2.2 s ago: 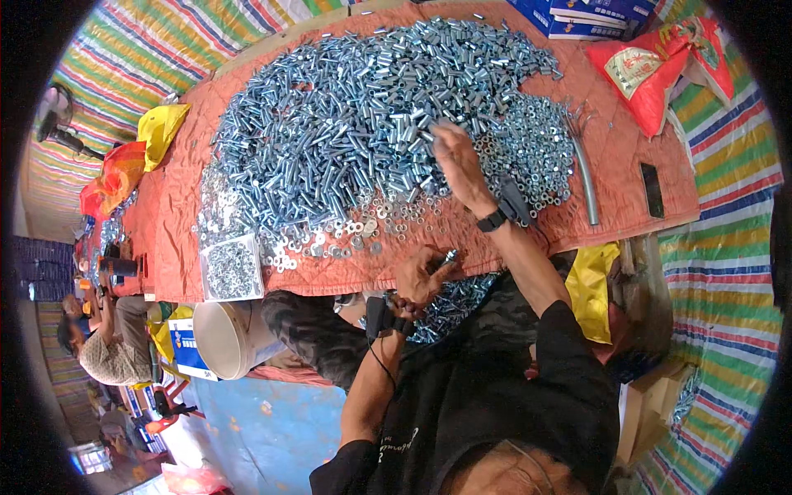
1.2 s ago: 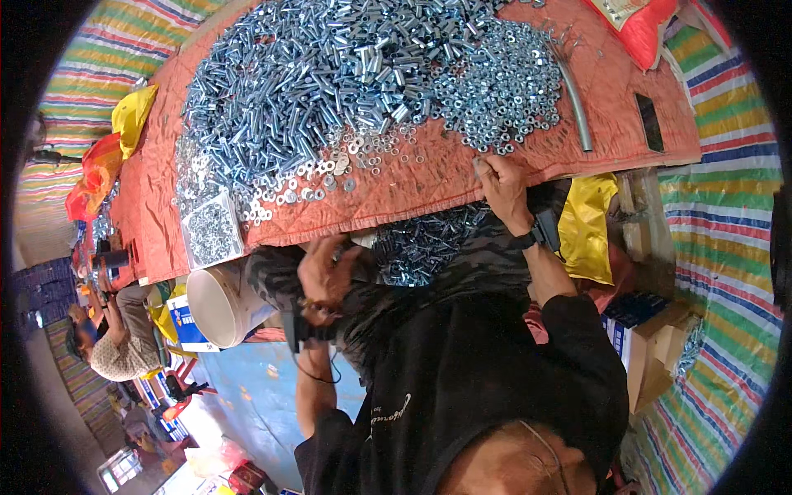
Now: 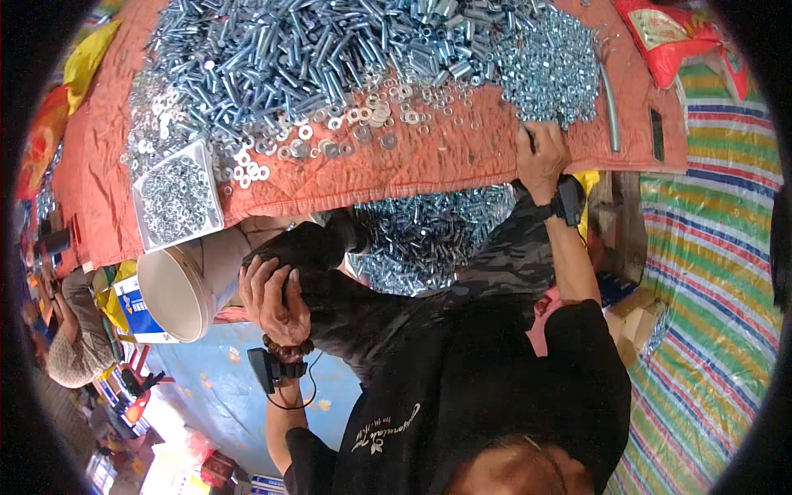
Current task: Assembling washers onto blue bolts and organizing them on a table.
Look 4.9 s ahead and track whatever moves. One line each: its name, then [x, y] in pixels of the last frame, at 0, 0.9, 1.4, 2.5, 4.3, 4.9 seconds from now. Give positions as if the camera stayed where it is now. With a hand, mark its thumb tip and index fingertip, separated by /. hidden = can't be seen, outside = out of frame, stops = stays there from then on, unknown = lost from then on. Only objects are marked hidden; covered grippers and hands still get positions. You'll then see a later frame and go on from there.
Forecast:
blue steel bolt: hidden hidden hidden hidden [279, 61] [408, 111]
metal bolt sleeve: hidden hidden hidden hidden [432, 71] [470, 85]
left hand: [288, 268]/[284, 262] [300, 227]/[294, 224] [316, 192]/[301, 183] outside [282, 69]/[273, 51] [410, 122]/[412, 109]
right hand: [522, 125]/[527, 122] [511, 111]/[521, 112] [511, 113]/[517, 112] [518, 132]/[524, 130] [427, 84]/[433, 70] [481, 85]/[460, 70]

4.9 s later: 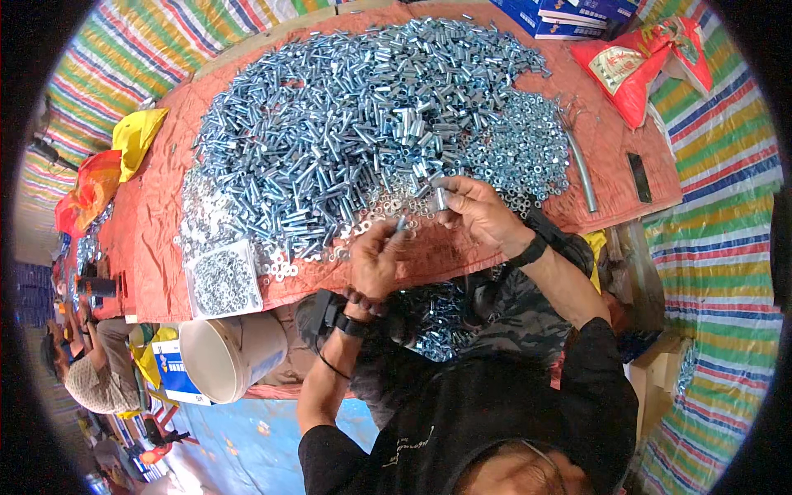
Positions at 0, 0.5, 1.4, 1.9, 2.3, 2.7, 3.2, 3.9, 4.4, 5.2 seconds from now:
blue steel bolt: [400, 225] [429, 223] [404, 236] [352, 221] [374, 234] [411, 248] [415, 246] [425, 245] stops
metal bolt sleeve: [441, 198] [442, 202] [412, 235] hidden hidden hidden hidden hidden hidden hidden
flat silver washer: hidden hidden hidden [379, 222] [376, 233] [410, 248] [414, 245] [423, 244] stops
small spring washer: hidden hidden hidden hidden hidden hidden [460, 227] [448, 228] [425, 240] [429, 243]
left hand: [401, 234]/[403, 223] [426, 234]/[426, 221] [411, 235]/[415, 223] [358, 214]/[367, 208] [378, 230]/[380, 220] [416, 250]/[416, 240] [419, 246]/[417, 232] [428, 247]/[426, 234] stops
right hand: [448, 197]/[433, 187] [448, 205]/[440, 192] [429, 237]/[418, 218] [418, 215]/[419, 208] [446, 222]/[447, 220] [479, 206]/[478, 204] [464, 224]/[466, 219] [448, 226]/[451, 227] [433, 231]/[432, 236] [460, 199]/[461, 189]

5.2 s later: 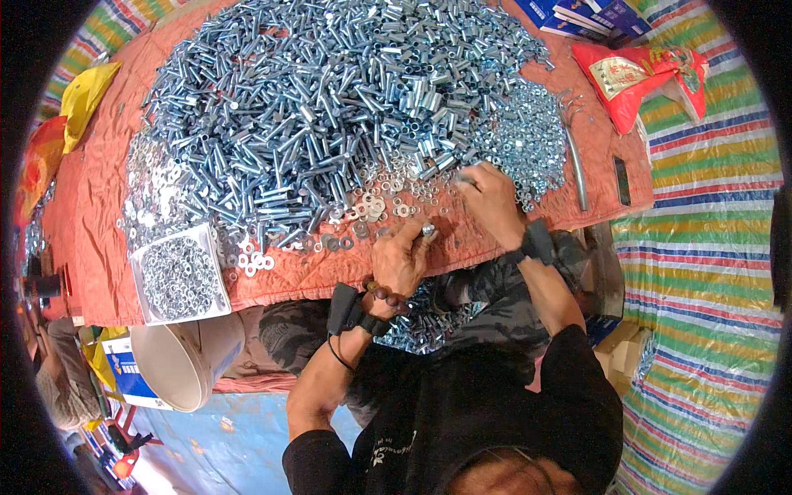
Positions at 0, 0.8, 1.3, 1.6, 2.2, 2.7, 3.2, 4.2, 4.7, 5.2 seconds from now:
blue steel bolt: [426, 231] [424, 232] [424, 233] [421, 230] [442, 250] [444, 251] [445, 253] hidden hidden hidden
blue steel bolt: hidden hidden hidden hidden hidden hidden hidden [331, 166] [405, 200] [409, 207]
metal bolt sleeve: hidden hidden hidden hidden hidden hidden hidden [433, 173] [437, 201] [434, 204]
flat silver washer: [426, 231] [425, 233] [424, 233] [422, 230] [442, 250] [444, 251] [445, 253] hidden hidden hidden
blue hex nut: [460, 177] [428, 230] [427, 231] [424, 227] [446, 250] [448, 250] [449, 251] hidden hidden hidden
left hand: [429, 234]/[427, 221] [419, 243]/[421, 225] [420, 240]/[425, 225] [423, 234]/[423, 225] [428, 254]/[436, 243] [435, 256]/[440, 245] [447, 257]/[442, 249] [340, 161]/[334, 156] [390, 190]/[391, 181] [395, 208]/[402, 204]
right hand: [460, 184]/[461, 173] [436, 239]/[435, 230] [428, 247]/[435, 228] [451, 239]/[437, 230] [429, 186]/[427, 177] [413, 186]/[414, 188] [441, 189]/[435, 190] [432, 182]/[430, 182] [435, 207]/[427, 199] [436, 211]/[435, 196]

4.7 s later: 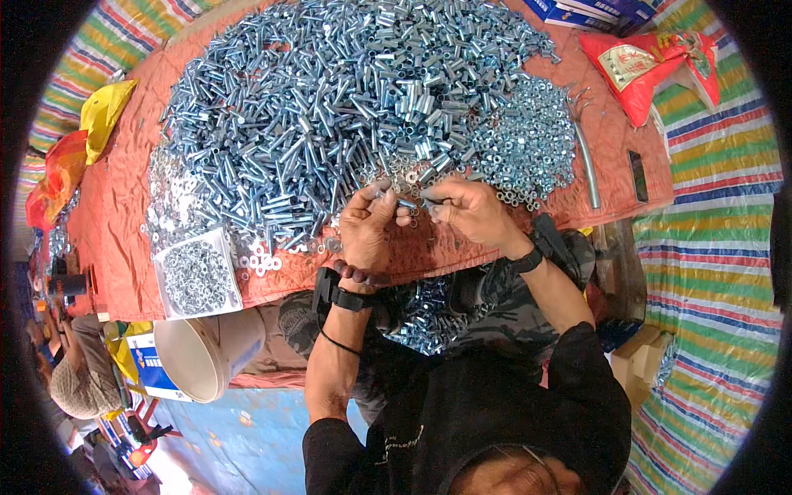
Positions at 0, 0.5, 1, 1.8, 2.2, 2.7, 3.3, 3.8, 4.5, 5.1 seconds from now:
blue steel bolt: [405, 203] [410, 209] [420, 229] [415, 232] [420, 246] [422, 249] [418, 242] [416, 243] [424, 238] [425, 236]
metal bolt sleeve: [436, 203] [431, 206] [429, 224] [416, 232] [416, 236] [415, 241] [414, 247] [410, 248] [417, 243] [418, 242]
silver washer: hidden hidden hidden hidden hidden [405, 215] [428, 237] [418, 242] [425, 237] [426, 235]
left hand: [389, 194]/[391, 185] [396, 211]/[405, 207] [425, 239]/[426, 226] [411, 247]/[412, 226] [414, 253]/[416, 238] [421, 250]/[418, 243] [418, 247]/[414, 238] [415, 253]/[414, 241] [420, 245]/[420, 236] [422, 244]/[420, 237]
right hand: [434, 209]/[426, 201] [434, 213]/[432, 198] [431, 230]/[427, 217] [420, 232]/[420, 232] [417, 212]/[419, 202] [411, 216]/[413, 208] [431, 234]/[429, 237] [425, 232]/[425, 230] [490, 190]/[489, 182] [480, 179]/[485, 172]

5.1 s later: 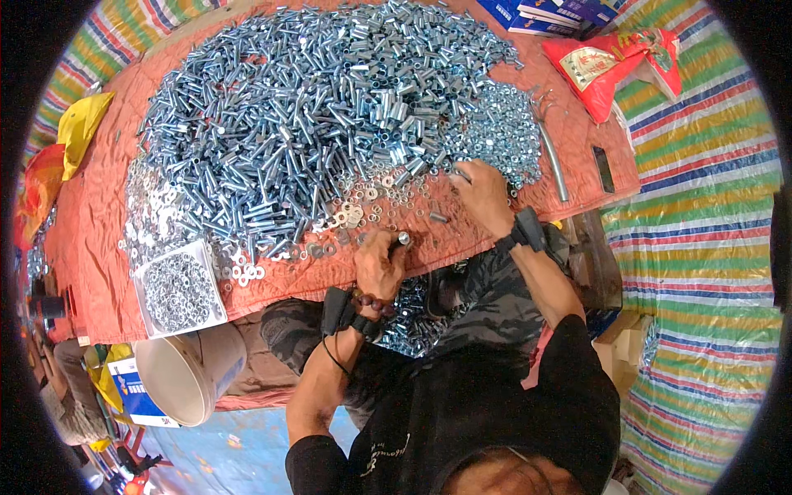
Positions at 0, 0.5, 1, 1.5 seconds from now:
blue hex nut: hidden [424, 213] [404, 239] [405, 236]
right hand: [451, 181]/[456, 175] [429, 218]/[431, 212] [412, 251]/[412, 242] [403, 263]/[418, 247]

